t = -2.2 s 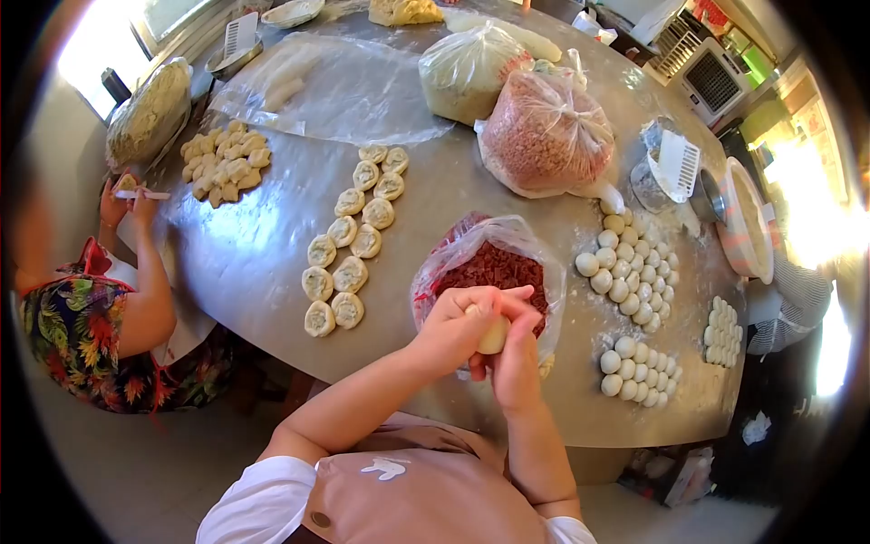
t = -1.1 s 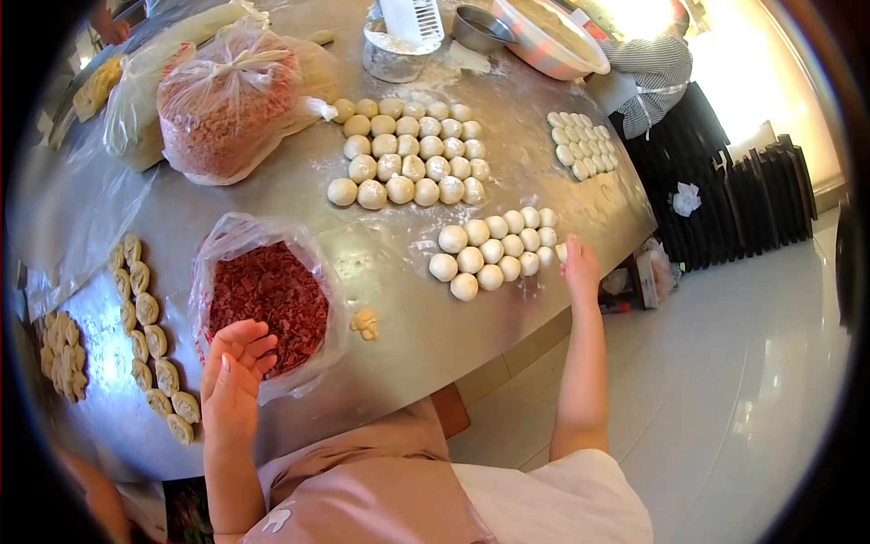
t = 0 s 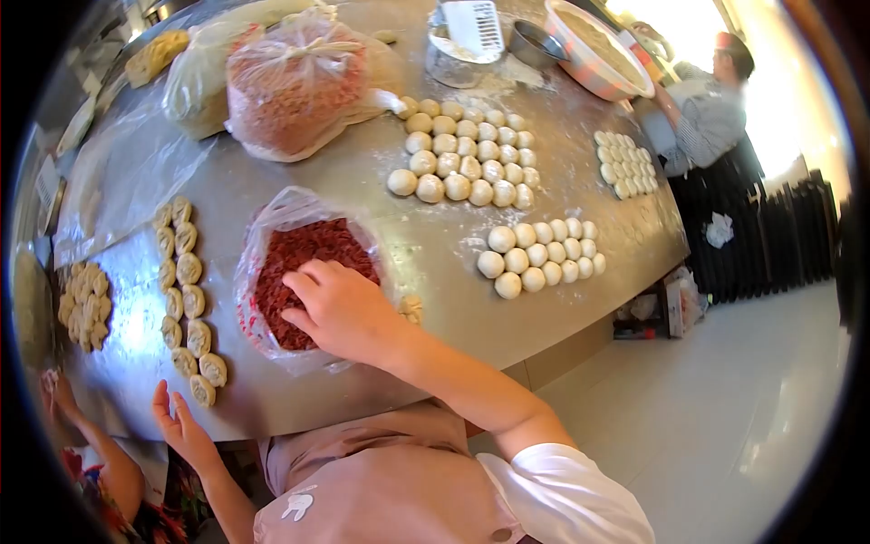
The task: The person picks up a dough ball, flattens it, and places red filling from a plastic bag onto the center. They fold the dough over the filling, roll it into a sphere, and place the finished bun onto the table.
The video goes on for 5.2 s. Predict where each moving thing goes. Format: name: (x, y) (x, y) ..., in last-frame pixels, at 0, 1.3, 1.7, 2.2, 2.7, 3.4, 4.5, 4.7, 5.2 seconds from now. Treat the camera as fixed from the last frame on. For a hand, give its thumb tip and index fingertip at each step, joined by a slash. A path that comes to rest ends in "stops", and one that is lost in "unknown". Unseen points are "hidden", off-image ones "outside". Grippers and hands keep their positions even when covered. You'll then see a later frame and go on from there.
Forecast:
pale dough bun: (203, 390) (262, 322) (273, 307) (284, 301) (277, 304) (284, 310) (283, 284) (288, 293) (297, 292)
left hand: (172, 395)/(162, 383) (247, 304)/(266, 293) (270, 287)/(291, 273) (284, 289)/(292, 276) (281, 291)/(288, 278) (279, 292)/(297, 279) (265, 274)/(293, 242) (284, 286)/(307, 266) (285, 297)/(290, 264)
right hand: (291, 318)/(295, 285) (293, 290)/(295, 269) (274, 315)/(260, 278) (302, 298)/(290, 275) (287, 306)/(279, 291) (271, 352)/(273, 271) (296, 269)/(279, 240) (271, 300)/(270, 259) (313, 251)/(293, 216)

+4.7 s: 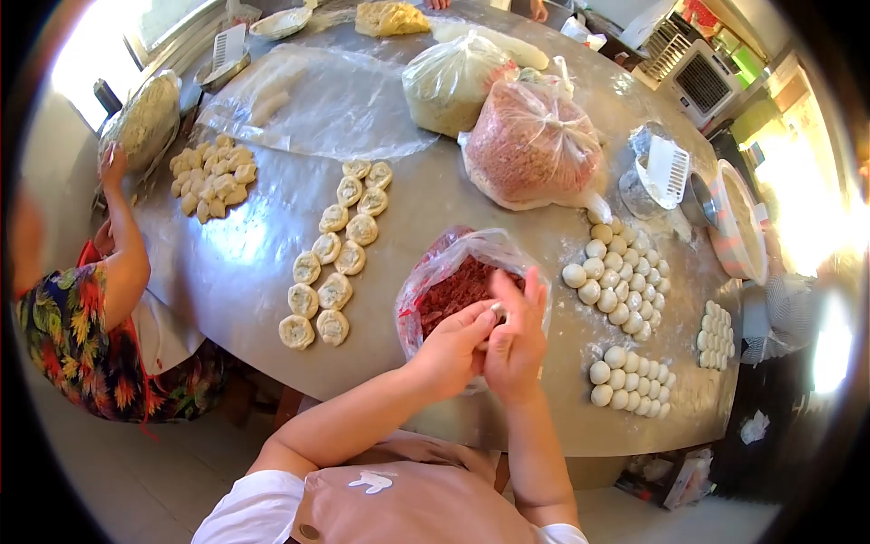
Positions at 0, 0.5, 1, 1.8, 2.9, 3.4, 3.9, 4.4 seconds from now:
pale dough bun: (495, 321) (507, 325) (497, 334) (454, 311) (466, 334) (586, 382) (651, 426) (651, 424)
left hand: (488, 312)/(506, 306) (494, 323)/(509, 300) (446, 308)/(476, 256) (447, 271)/(480, 288) (452, 291)/(497, 298) (456, 304)/(484, 281) (467, 328)/(482, 316) (381, 311)/(399, 297)
right hand: (504, 324)/(502, 288) (559, 309)/(530, 266) (523, 304)/(494, 312) (482, 324)/(506, 275) (501, 316)/(457, 318) (616, 376)/(582, 372) (661, 417)/(650, 432) (681, 430)/(665, 430)

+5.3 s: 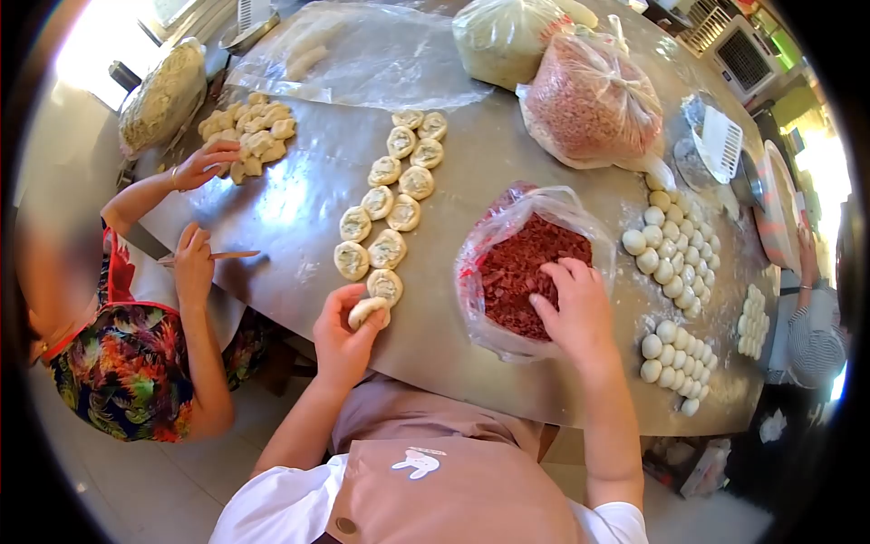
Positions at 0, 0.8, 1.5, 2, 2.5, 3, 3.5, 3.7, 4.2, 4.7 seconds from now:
pale dough bun: (368, 314) (531, 287) (544, 287) (550, 299) (571, 283) (550, 307) hidden hidden hidden (552, 323)
left hand: (381, 308)/(372, 300) (531, 263)/(550, 263) (544, 269)/(564, 261) (562, 294)/(574, 273) (566, 284)/(575, 256) (548, 305)/(563, 237) (581, 397)/(598, 282) (574, 408)/(592, 301) (566, 362)/(590, 302) (552, 330)/(564, 311)
right hand: (540, 297)/(550, 268) (545, 299)/(552, 268) (526, 322)/(565, 252) (570, 292)/(559, 271) (606, 264)/(584, 243) (567, 273)/(544, 276) (550, 303)/(587, 246) (559, 268)/(600, 232) (570, 283)/(588, 243) (557, 325)/(574, 306)

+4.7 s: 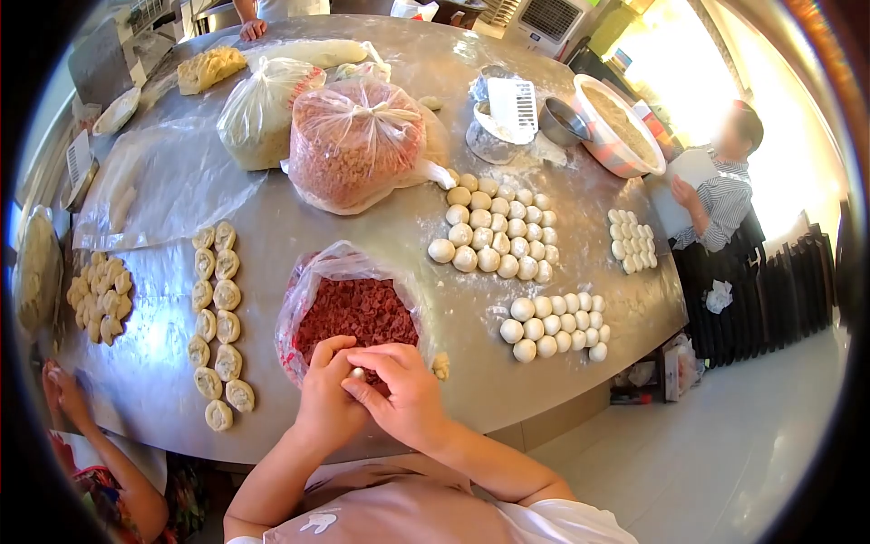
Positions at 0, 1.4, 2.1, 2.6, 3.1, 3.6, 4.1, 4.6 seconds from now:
pale dough bun: (357, 375) (343, 376) (596, 369) (587, 353) (588, 353) (582, 358) (573, 364) (573, 364)
pale dough bun: hidden hidden (191, 411) (191, 411) (191, 411) (191, 411) (191, 411) (209, 406)
left hand: (364, 380)/(364, 360) (260, 352)/(329, 325) (394, 381)/(401, 361) (389, 387)/(402, 380) (340, 389)/(355, 382) (202, 417)/(199, 407) (194, 417)/(166, 414) (196, 403)/(200, 384)
right hand: (351, 379)/(357, 357) (354, 380)/(354, 354) (606, 362)/(589, 369) (597, 336)/(580, 354) (596, 350)/(584, 360) (575, 340)/(563, 334) (336, 342)/(342, 305) (356, 354)/(350, 336)

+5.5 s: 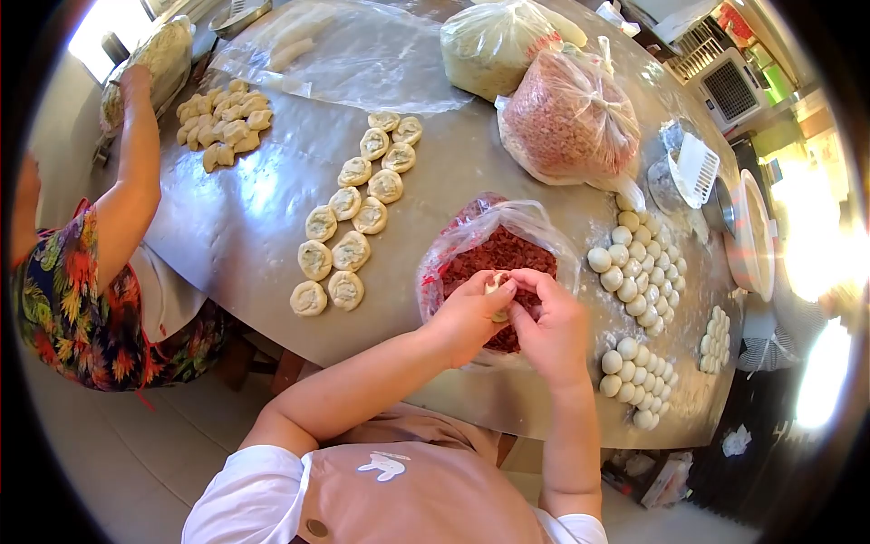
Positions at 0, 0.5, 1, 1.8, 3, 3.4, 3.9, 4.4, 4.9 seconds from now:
pale dough bun: (499, 296) (499, 293) (503, 307) (531, 313) (503, 301) (494, 308) (511, 311) (522, 314) (516, 320)
left hand: (507, 283)/(517, 278) (502, 275)/(516, 273) (519, 305)/(527, 297) (528, 313)/(550, 282) (482, 242)/(514, 275) (494, 267)/(526, 265) (513, 288)/(539, 276) (530, 305)/(538, 251) (545, 330)/(535, 241)
right hand: (512, 302)/(517, 274) (517, 309)/(539, 266) (499, 327)/(512, 289) (583, 302)/(554, 254) (499, 311)/(514, 268) (526, 313)/(501, 284) (544, 312)/(495, 301) (565, 314)/(501, 303) (532, 321)/(495, 312)

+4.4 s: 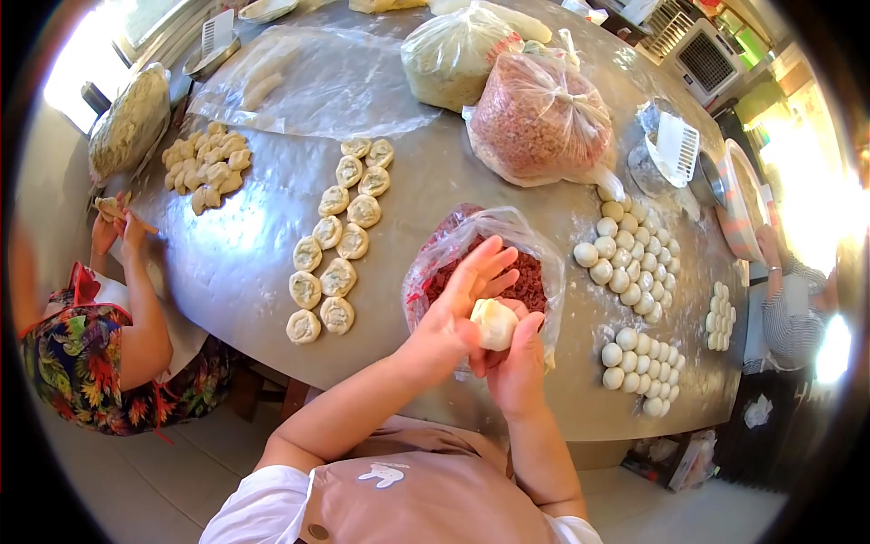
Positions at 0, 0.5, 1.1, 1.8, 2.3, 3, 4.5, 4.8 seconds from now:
pale dough bun: (493, 324) (498, 331) (659, 410) (656, 400) (640, 404) stops
pale dough bun: (303, 326) (303, 326) (303, 326) (303, 326) (303, 326) (313, 338) (472, 298) (470, 297)
left hand: (495, 315)/(508, 259) (512, 338)/(500, 250) (558, 349)/(553, 312) (490, 345)/(499, 324) (356, 324)/(372, 309) (322, 341)/(302, 328) (475, 283)/(486, 280) (473, 278)/(483, 277)
right hand: (540, 318)/(478, 314) (509, 328)/(474, 323) (655, 413)/(643, 406) (660, 401)/(638, 405) (661, 417)/(653, 421) (505, 340)/(531, 310) (492, 308)/(498, 285) (497, 296)/(504, 271)

